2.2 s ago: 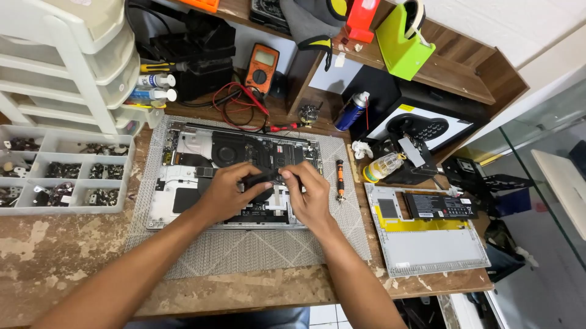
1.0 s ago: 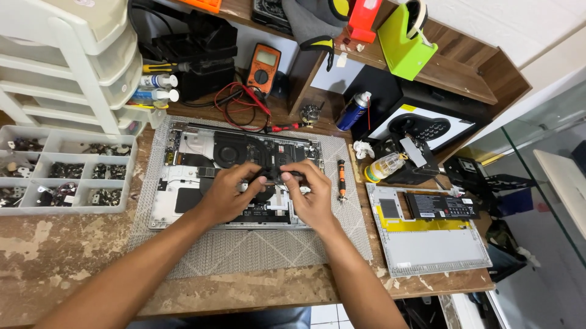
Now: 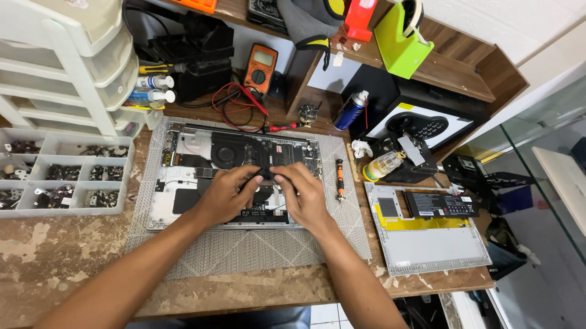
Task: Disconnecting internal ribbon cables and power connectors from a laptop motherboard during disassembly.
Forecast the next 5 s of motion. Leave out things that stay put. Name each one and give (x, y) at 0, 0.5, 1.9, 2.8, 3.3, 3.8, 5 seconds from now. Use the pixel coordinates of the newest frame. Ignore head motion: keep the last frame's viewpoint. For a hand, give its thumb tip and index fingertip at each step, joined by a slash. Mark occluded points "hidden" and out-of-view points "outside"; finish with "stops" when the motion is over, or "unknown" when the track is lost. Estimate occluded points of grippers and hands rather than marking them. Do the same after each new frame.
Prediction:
black laptop speaker module with thin wire: (261, 175) (259, 175) (253, 182) (251, 187) (249, 183) (249, 183) (257, 184)
left hand: (259, 182)/(264, 174) (258, 179)/(265, 174) (266, 187)/(254, 189) (265, 189)/(257, 194) (260, 177)/(253, 198) (254, 177)/(247, 199) (256, 177)/(253, 197)
right hand: (279, 174)/(270, 169) (274, 174)/(266, 172) (282, 169)/(273, 168) (285, 174)/(285, 165) (297, 168)/(294, 159) (297, 173)/(297, 160) (265, 188)/(260, 180)

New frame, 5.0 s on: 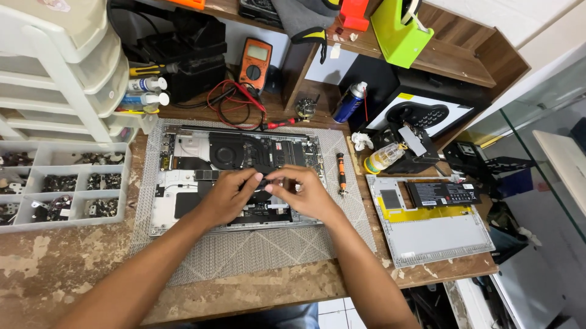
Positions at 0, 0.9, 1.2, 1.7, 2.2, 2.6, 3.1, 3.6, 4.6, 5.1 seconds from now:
black laptop speaker module with thin wire: (259, 183) (271, 174) (271, 174) (271, 174) (262, 190) (261, 192) (263, 191) (264, 191) (262, 190) (257, 188)
left hand: (257, 175)/(255, 196) (242, 167)/(255, 187) (253, 176)/(254, 198) (250, 176)/(250, 192) (266, 181)/(264, 184) (269, 183)/(266, 187) (269, 184)/(265, 187) (270, 180)/(267, 185) (269, 177)/(266, 183) (261, 181)/(258, 187)
right hand: (268, 187)/(262, 178) (288, 165)/(282, 168) (289, 164)/(284, 168) (289, 164)/(285, 169) (270, 179)/(268, 183) (270, 179)/(268, 184) (274, 176)/(272, 180) (275, 173)/(272, 177) (277, 170)/(272, 175) (314, 151)/(307, 154)

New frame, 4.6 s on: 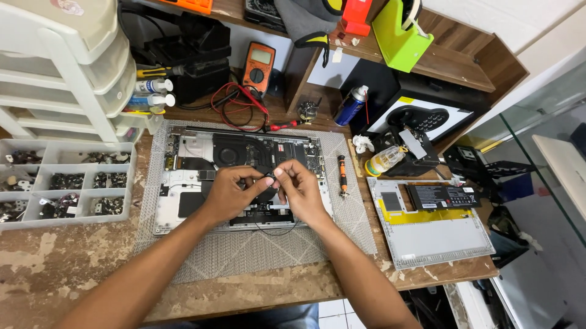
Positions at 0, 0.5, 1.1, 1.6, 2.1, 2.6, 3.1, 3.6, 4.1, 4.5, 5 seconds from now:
black laptop speaker module with thin wire: (265, 190) (259, 188) (260, 187) (260, 184) (262, 173) stops
left hand: (271, 178)/(268, 183) (263, 182)/(260, 187) (261, 180)/(259, 186) (260, 180)/(264, 183) (258, 183)/(266, 176) (253, 188)/(267, 164) (259, 181)/(269, 166) (263, 180)/(264, 176) (259, 174)/(264, 172) (257, 174)/(264, 159) (260, 176)/(267, 165)
right hand: (279, 170)/(274, 175) (316, 152)/(308, 155) (303, 156)/(303, 151) (294, 162)/(288, 155) (284, 175)/(278, 166) (278, 179)/(275, 172) (278, 178)/(275, 171) (290, 168)/(285, 162) (293, 166)/(287, 160) (288, 168)/(282, 164) (288, 171)/(282, 169)

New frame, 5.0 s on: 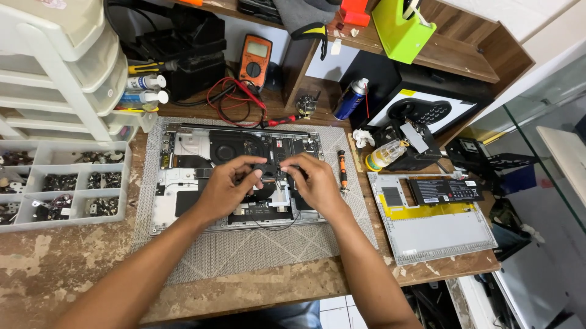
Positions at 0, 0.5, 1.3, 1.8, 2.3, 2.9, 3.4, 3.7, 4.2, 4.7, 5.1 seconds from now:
black laptop speaker module with thin wire: (264, 171) (265, 170) (264, 170) (261, 171) (261, 171) (263, 170) (258, 175) (256, 177) (255, 181) stops
left hand: (258, 174)/(265, 162) (258, 175)/(265, 165) (257, 173)/(263, 164) (258, 173)/(263, 164) (257, 174)/(263, 164) (260, 177)/(262, 165) (263, 187)/(269, 171) (267, 186)/(272, 167) (266, 186)/(272, 172) (272, 188)/(280, 174) (272, 186)/(279, 171)
right hand: (286, 169)/(281, 166) (289, 163)/(286, 166) (283, 171)/(278, 165) (274, 174)/(270, 172) (290, 168)/(283, 162) (291, 187)/(287, 173) (283, 170)/(288, 166) (279, 172)/(285, 171) (269, 180)/(277, 177) (278, 172)/(284, 173) (274, 174)/(280, 173)

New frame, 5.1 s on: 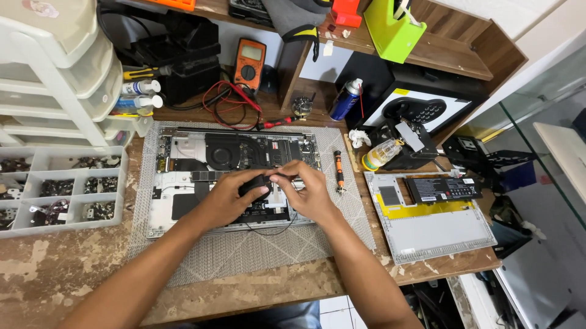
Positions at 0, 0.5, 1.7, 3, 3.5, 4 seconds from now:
right hand: (269, 175)/(274, 173) (274, 174)/(280, 174) (280, 171)/(288, 168) (270, 175)/(277, 173) (272, 172)/(278, 173) (276, 169)/(282, 169)

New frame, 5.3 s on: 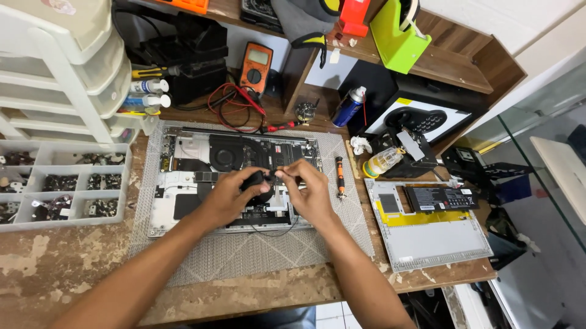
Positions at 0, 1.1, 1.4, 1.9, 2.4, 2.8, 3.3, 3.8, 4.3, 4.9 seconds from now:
right hand: (280, 173)/(283, 176) (273, 180)/(276, 182) (282, 173)/(288, 172) (284, 170)/(291, 170) (279, 174)/(287, 173) (281, 175)/(288, 176) (288, 172)/(297, 172) (273, 180)/(277, 183) (279, 184)/(280, 192) (276, 179)/(279, 182)

